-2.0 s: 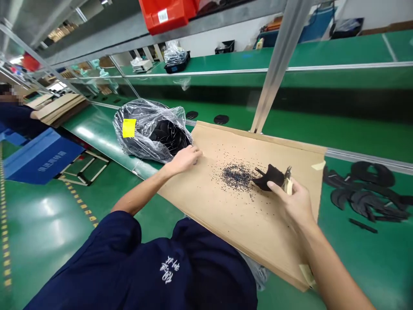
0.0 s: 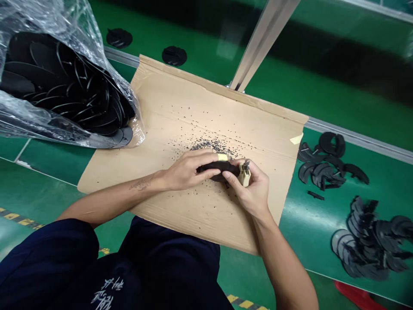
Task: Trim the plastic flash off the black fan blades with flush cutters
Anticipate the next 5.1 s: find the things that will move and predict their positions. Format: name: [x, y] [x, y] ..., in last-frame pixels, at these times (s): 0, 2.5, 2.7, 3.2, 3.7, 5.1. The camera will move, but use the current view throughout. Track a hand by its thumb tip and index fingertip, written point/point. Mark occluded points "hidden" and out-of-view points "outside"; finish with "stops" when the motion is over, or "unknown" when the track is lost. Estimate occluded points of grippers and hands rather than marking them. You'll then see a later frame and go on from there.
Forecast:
flush cutters with pale yellow handles: [245, 173] [236, 178] [236, 182] [237, 183] [241, 181] [235, 176]
stack of black oval fan blades: [218, 170] [215, 167] [213, 171] [213, 172] [211, 182] [217, 171]
left hand: [220, 170]/[228, 160] [221, 172]/[223, 163] [221, 176]/[223, 168] [222, 180]/[226, 170] [220, 175]/[221, 174] [219, 177]/[230, 165]
right hand: [223, 170]/[230, 168] [217, 168]/[219, 170] [222, 174]/[221, 173] [219, 176]/[221, 176] [219, 182]/[221, 171] [234, 171]/[226, 163]

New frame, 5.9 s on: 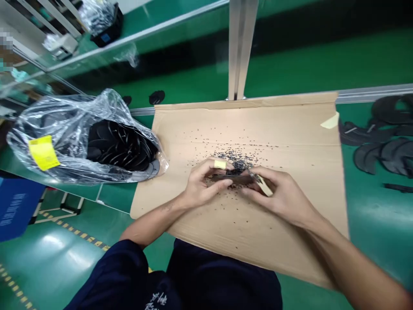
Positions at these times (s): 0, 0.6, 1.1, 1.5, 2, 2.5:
flush cutters with pale yellow handles: [261, 183] [261, 178] [255, 184] [254, 185] [260, 175] [263, 173]
stack of black oval fan blades: [232, 177] [232, 177] [235, 185] [237, 188] [234, 183] [215, 142]
left hand: [232, 179]/[231, 167] [223, 176]/[234, 170] [226, 182]/[238, 177] [225, 181]/[241, 178] [236, 187]/[247, 177] [198, 122]/[214, 138]
right hand: [243, 183]/[240, 177] [261, 175]/[251, 170] [257, 176]/[248, 172] [261, 173]/[251, 171] [268, 172]/[258, 168] [266, 168]/[259, 164]

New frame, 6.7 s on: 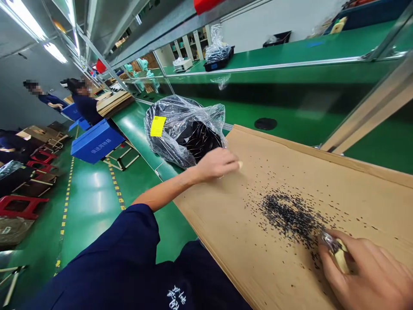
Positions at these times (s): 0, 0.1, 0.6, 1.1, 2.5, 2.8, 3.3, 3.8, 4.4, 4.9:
flush cutters with pale yellow handles: [336, 250] [336, 250] [334, 250] [334, 251] [371, 257] [384, 259] [390, 261] outside outside outside
bunch of loose dark oval blades: hidden hidden [210, 167] [227, 171] [222, 179] stops
left hand: [232, 163]/[232, 166] [237, 179]/[236, 178] [212, 158]/[211, 157] [225, 181]/[227, 180] [295, 291]/[309, 267] [307, 264]/[312, 244] [317, 269]/[320, 263] outside outside/[384, 295] [384, 292]/[382, 286]
right hand: [318, 235]/[322, 231] [319, 236]/[323, 231] [316, 237]/[322, 230] [317, 237]/[320, 231] [350, 244]/[352, 245] [360, 246]/[362, 247] [367, 247]/[371, 250] outside outside outside

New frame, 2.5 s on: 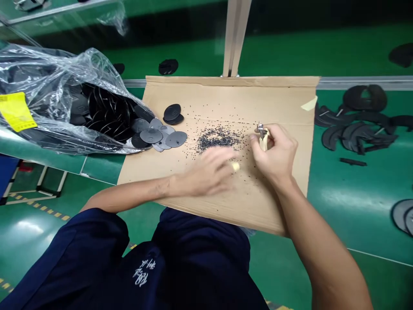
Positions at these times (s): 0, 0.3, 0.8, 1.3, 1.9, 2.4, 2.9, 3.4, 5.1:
flush cutters with pale yellow handles: [263, 136] [268, 133] [271, 132] [298, 125] [327, 117] [328, 117] [318, 119] [307, 125] [356, 53]
stack of black oval fan blades: [401, 54] [401, 54] [401, 54] [401, 54] [401, 54] [401, 54] [401, 54] [401, 54] [313, 45]
left hand: [231, 184]/[237, 165] [237, 164]/[237, 150] [240, 163]/[242, 158] [274, 196]/[265, 187] [273, 163]/[273, 155] [270, 153]/[271, 151] [231, 163]/[231, 148] [236, 172]/[238, 153] [232, 148]/[229, 133]
right hand: [253, 135]/[254, 135] [258, 133]/[258, 133] [261, 131]/[263, 132] [282, 122]/[283, 124] [310, 112]/[306, 115] [312, 113]/[314, 117] [295, 118]/[298, 117] [294, 123]/[295, 121] [323, 57]/[341, 65]

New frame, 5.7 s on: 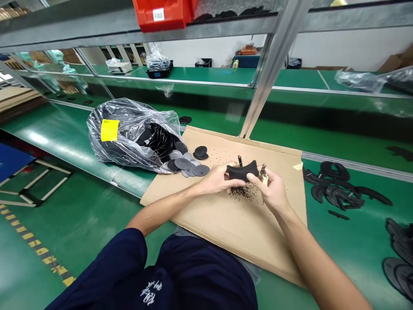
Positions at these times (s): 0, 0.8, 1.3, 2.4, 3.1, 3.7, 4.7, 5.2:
flush cutters with pale yellow handles: [264, 176] [270, 184] [262, 186] [259, 198] [258, 198] [258, 197] [252, 186] [253, 188]
stack of black oval fan blades: [242, 171] [252, 177] [246, 178] [243, 180] [244, 180] [243, 181] [239, 173] [241, 174]
left hand: [242, 177]/[236, 172] [244, 170]/[243, 163] [242, 178]/[247, 170] [247, 188]/[250, 178] [245, 188]/[251, 178] [245, 188]/[249, 182] [239, 179]/[245, 175] [240, 181]/[246, 177]
right hand: [247, 171]/[249, 172] [256, 180]/[254, 181] [249, 180]/[248, 187] [247, 189]/[248, 188] [246, 190]/[247, 187] [246, 190]/[246, 188] [248, 189]/[248, 175] [250, 191]/[249, 179]

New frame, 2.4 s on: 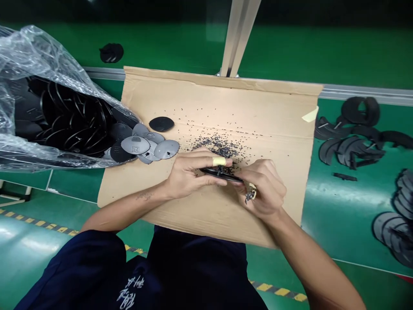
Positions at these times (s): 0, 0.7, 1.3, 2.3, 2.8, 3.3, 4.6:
flush cutters with pale yellow handles: [251, 192] [249, 190] [250, 188] [242, 166] [243, 167] [243, 168] [238, 184]
stack of black oval fan blades: [221, 175] [223, 177] [222, 177] [215, 163] [218, 165] [219, 166] [219, 161]
left hand: [230, 182]/[237, 162] [228, 182]/[238, 164] [229, 181]/[234, 170] [220, 163]/[229, 155] [221, 165]/[230, 158] [221, 165]/[233, 158] [222, 165]/[221, 152]
right hand: [234, 174]/[235, 177] [232, 175]/[232, 174] [232, 175]/[232, 175] [236, 169]/[235, 150] [239, 170]/[238, 155] [239, 169]/[237, 154] [231, 185]/[229, 167]

